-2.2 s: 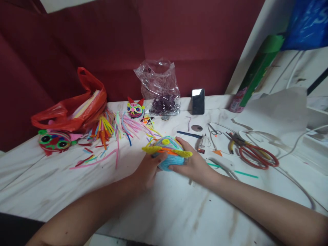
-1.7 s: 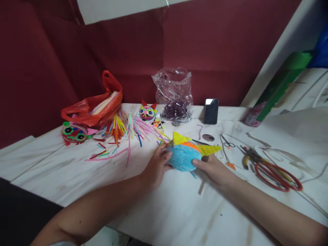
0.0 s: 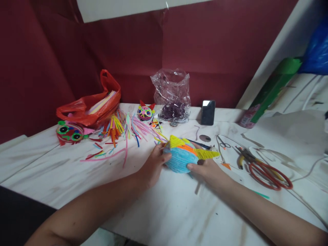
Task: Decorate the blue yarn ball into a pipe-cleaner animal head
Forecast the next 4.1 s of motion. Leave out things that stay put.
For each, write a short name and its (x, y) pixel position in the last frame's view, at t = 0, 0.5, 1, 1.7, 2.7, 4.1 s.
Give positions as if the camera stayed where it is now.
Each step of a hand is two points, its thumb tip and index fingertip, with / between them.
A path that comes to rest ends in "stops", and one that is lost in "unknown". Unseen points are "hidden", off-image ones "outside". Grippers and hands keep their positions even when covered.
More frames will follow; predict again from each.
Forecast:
blue yarn animal head with yellow ears: (181, 155) (177, 156) (174, 154) (176, 155) (180, 155) (176, 154)
left hand: (172, 153)/(170, 145) (176, 156)/(176, 145) (175, 158)/(165, 143) (177, 162)/(164, 145) (164, 146)/(172, 147) (169, 154)/(168, 143)
right hand: (187, 164)/(183, 142) (183, 168)/(187, 142) (187, 172)/(179, 163) (184, 171)/(177, 160) (182, 169)/(185, 143) (189, 148)/(188, 148)

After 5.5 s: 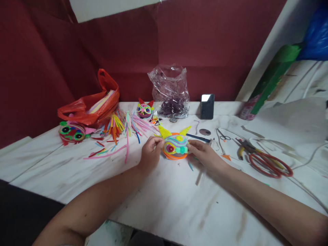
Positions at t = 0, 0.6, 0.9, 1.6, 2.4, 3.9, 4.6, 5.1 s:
left hand: (162, 142)/(163, 144) (166, 145)/(165, 150) (179, 161)/(175, 167) (178, 169)/(186, 166) (176, 169)/(176, 174) (175, 166)/(171, 176) (177, 163)/(176, 171) (175, 161)/(178, 165)
right hand: (185, 143)/(183, 143) (190, 143)/(190, 144) (181, 162)/(180, 166) (178, 168)/(182, 171) (176, 167)/(175, 189) (182, 158)/(182, 162) (182, 162)/(179, 164) (180, 162)/(178, 166)

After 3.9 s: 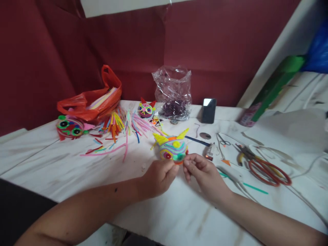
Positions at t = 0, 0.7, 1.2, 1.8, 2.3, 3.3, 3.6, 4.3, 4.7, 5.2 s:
left hand: (176, 168)/(172, 178) (179, 165)/(177, 173) (177, 164)/(179, 168) (171, 162)/(173, 167) (175, 162)/(173, 168) (181, 167)/(182, 170) (176, 165)/(174, 172) (172, 151)/(164, 141) (175, 154)/(167, 138) (174, 153)/(167, 140)
right hand: (184, 161)/(184, 164) (185, 164)/(182, 167) (183, 165)/(180, 168) (182, 168)/(175, 165) (183, 169)/(177, 168) (186, 165)/(186, 171) (182, 168)/(179, 170) (185, 156)/(181, 145) stops

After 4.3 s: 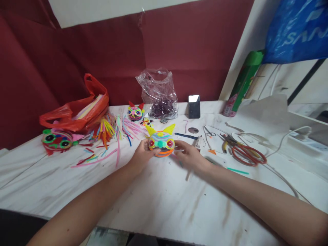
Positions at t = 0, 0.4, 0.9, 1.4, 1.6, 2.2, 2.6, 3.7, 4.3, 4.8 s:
blue yarn animal head with yellow ears: (161, 143) (163, 143) (164, 144) (162, 144) (158, 143) (154, 138) (152, 137) (128, 124) (124, 127) (126, 129)
white glue gun: (217, 160) hidden hidden hidden hidden (213, 153) (218, 128) hidden hidden hidden
small silver and red glue tube: (197, 143) (197, 143) (197, 143) (197, 143) (197, 143) (197, 143) (211, 123) (206, 129) stops
left hand: (161, 149)/(153, 141) (163, 152)/(156, 138) (162, 151)/(156, 140) (164, 156)/(153, 138) (163, 153)/(150, 135) (159, 144)/(146, 133) (157, 143)/(143, 131) (130, 130)/(124, 123) (126, 132)/(118, 128) (131, 136)/(120, 128)
right hand: (174, 153)/(170, 143) (173, 151)/(171, 144) (174, 151)/(170, 145) (172, 152)/(167, 145) (172, 157)/(164, 148) (209, 159)/(210, 154) (223, 130)/(225, 126) (173, 173)/(166, 155) (149, 225)/(132, 185) outside/(158, 193)

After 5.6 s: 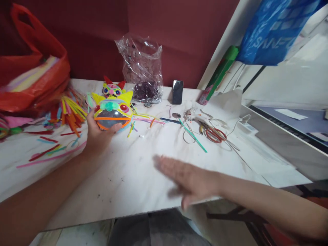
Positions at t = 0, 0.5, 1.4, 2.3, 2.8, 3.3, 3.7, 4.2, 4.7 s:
blue yarn animal head with yellow ears: (113, 113) (109, 112) (102, 109) (139, 131) (141, 131) (141, 131) (139, 128) (142, 130) (143, 132)
right hand: (179, 193)/(161, 157) (179, 186)/(167, 155) (142, 194)/(122, 166) (146, 138)/(143, 127) (150, 133)/(148, 123) (157, 127)/(151, 124) (151, 132)/(150, 123) (151, 135)/(149, 125) (154, 130)/(150, 127)

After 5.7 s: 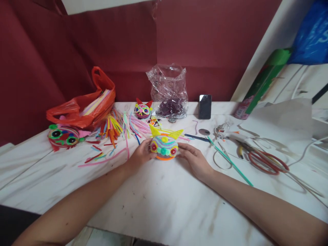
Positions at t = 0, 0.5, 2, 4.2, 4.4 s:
blue yarn animal head with yellow ears: (165, 147) (165, 145) (167, 146) (169, 150) (172, 151)
left hand: (158, 154)/(155, 140) (153, 149)/(152, 139) (161, 157)/(159, 146) (165, 164)/(160, 146) (166, 170)/(162, 147)

